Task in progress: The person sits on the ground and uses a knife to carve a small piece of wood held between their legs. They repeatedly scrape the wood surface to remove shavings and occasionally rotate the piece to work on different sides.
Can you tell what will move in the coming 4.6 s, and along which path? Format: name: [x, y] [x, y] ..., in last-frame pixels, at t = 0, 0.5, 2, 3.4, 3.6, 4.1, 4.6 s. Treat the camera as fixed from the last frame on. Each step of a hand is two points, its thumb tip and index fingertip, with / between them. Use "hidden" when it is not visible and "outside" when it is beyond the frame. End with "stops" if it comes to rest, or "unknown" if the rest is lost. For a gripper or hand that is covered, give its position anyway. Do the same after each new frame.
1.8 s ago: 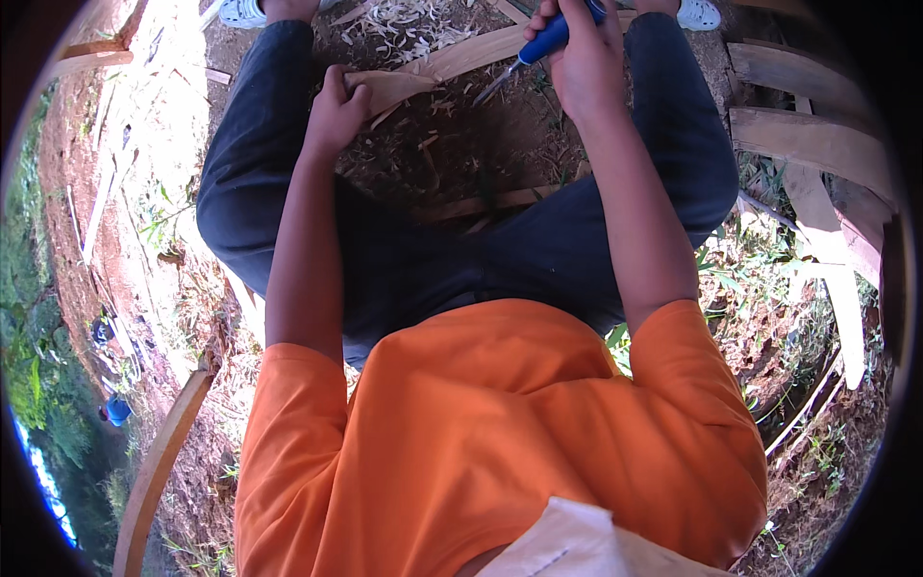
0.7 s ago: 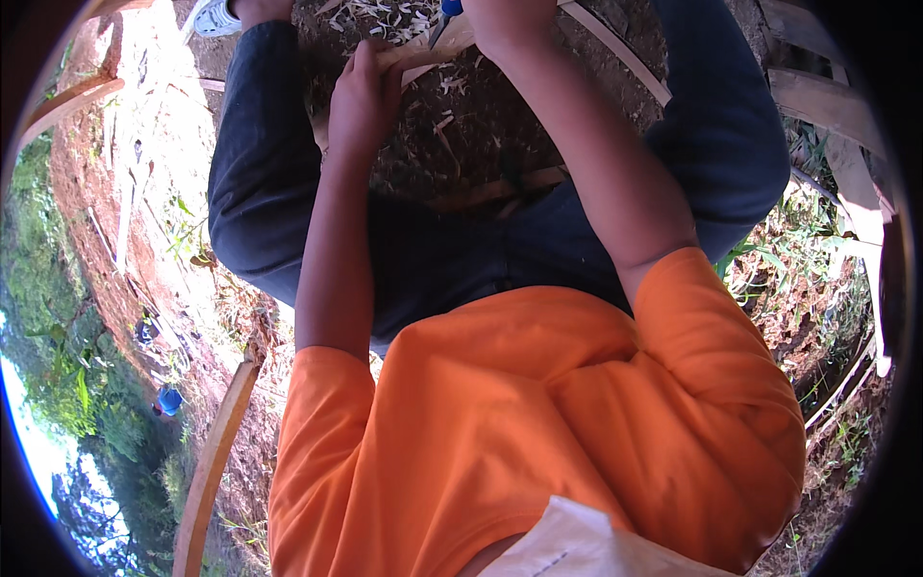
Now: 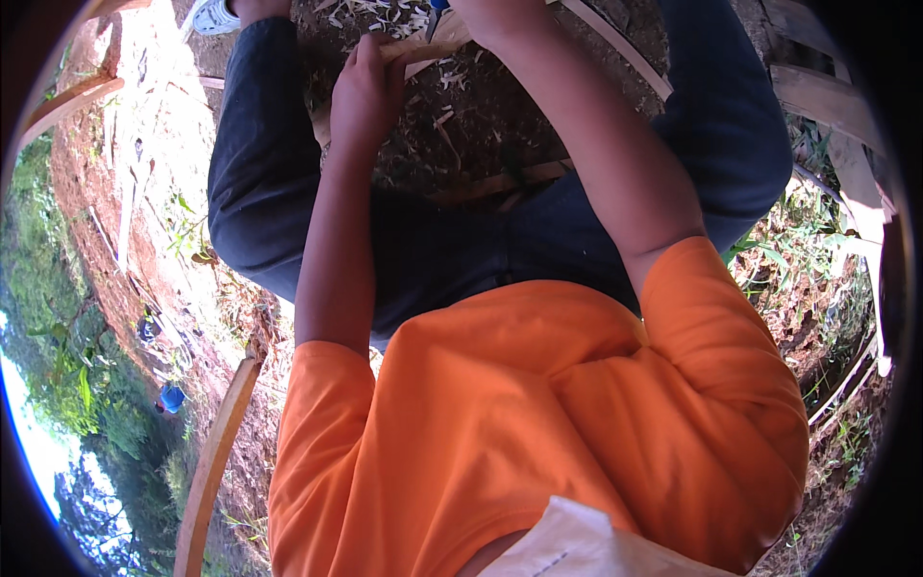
left hand: [404, 58]/[389, 44] [412, 56]/[395, 45] [414, 43]/[396, 28] [381, 48]/[356, 26] [378, 49]/[361, 28] [387, 48]/[379, 26] [402, 45]/[382, 33]

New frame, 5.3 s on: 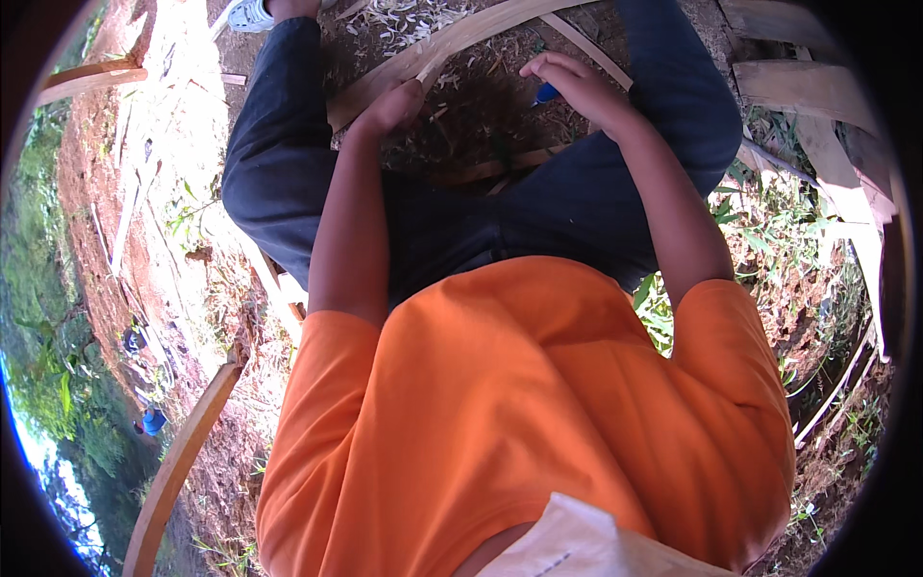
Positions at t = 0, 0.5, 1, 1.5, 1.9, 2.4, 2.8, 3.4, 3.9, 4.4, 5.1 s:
blue-handled knife: [545, 91] [595, 67] [512, 79] [474, 102] [474, 112] [476, 111] [478, 111] [458, 112] [482, 103] [474, 103] [490, 113]
small carved piece of wood: [427, 75] [396, 44] [405, 57] [418, 70] [420, 68] [415, 59] [419, 72] [410, 68] [416, 68] stops
left hand: [417, 85]/[421, 86] [353, 75]/[420, 36] [423, 79]/[423, 79] [433, 94]/[407, 93] [441, 93]/[410, 91] [437, 88]/[423, 94] [446, 92]/[430, 97] [433, 86]/[423, 95] [440, 97]/[426, 100] [447, 91]/[429, 98] [437, 95]/[427, 101]
right hand: [537, 71]/[530, 75] [592, 128]/[589, 77] [516, 100]/[508, 80] [457, 100]/[438, 75] [451, 102]/[436, 87] [424, 92]/[422, 80] [443, 85]/[436, 87] [431, 97]/[427, 90] [444, 78]/[442, 73] [435, 87]/[432, 85] [456, 83]/[457, 78]

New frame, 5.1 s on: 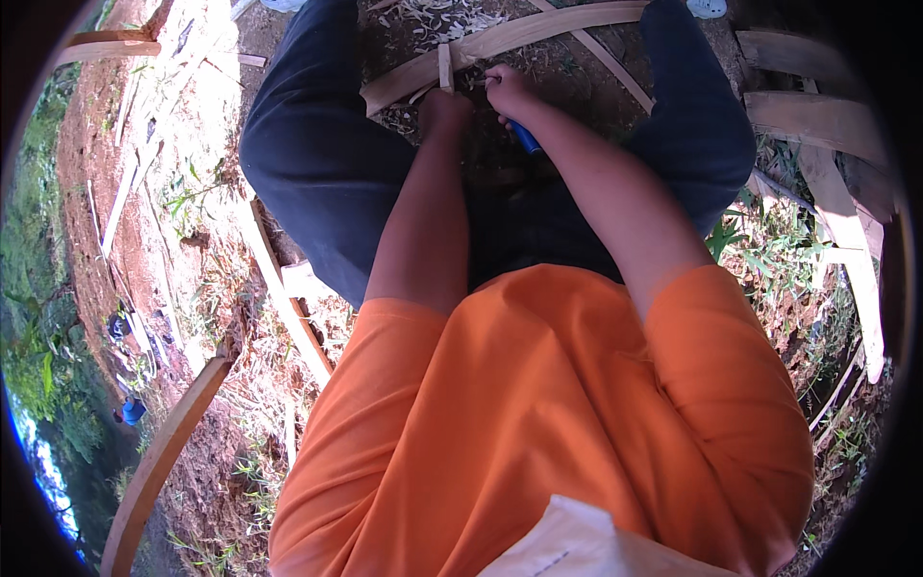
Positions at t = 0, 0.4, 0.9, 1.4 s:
blue-handled knife: [513, 121] [499, 107] [504, 97] [509, 87]
right hand: [484, 88]/[483, 83] [471, 89]/[455, 80] [447, 93]/[441, 79] [472, 56]/[472, 52]

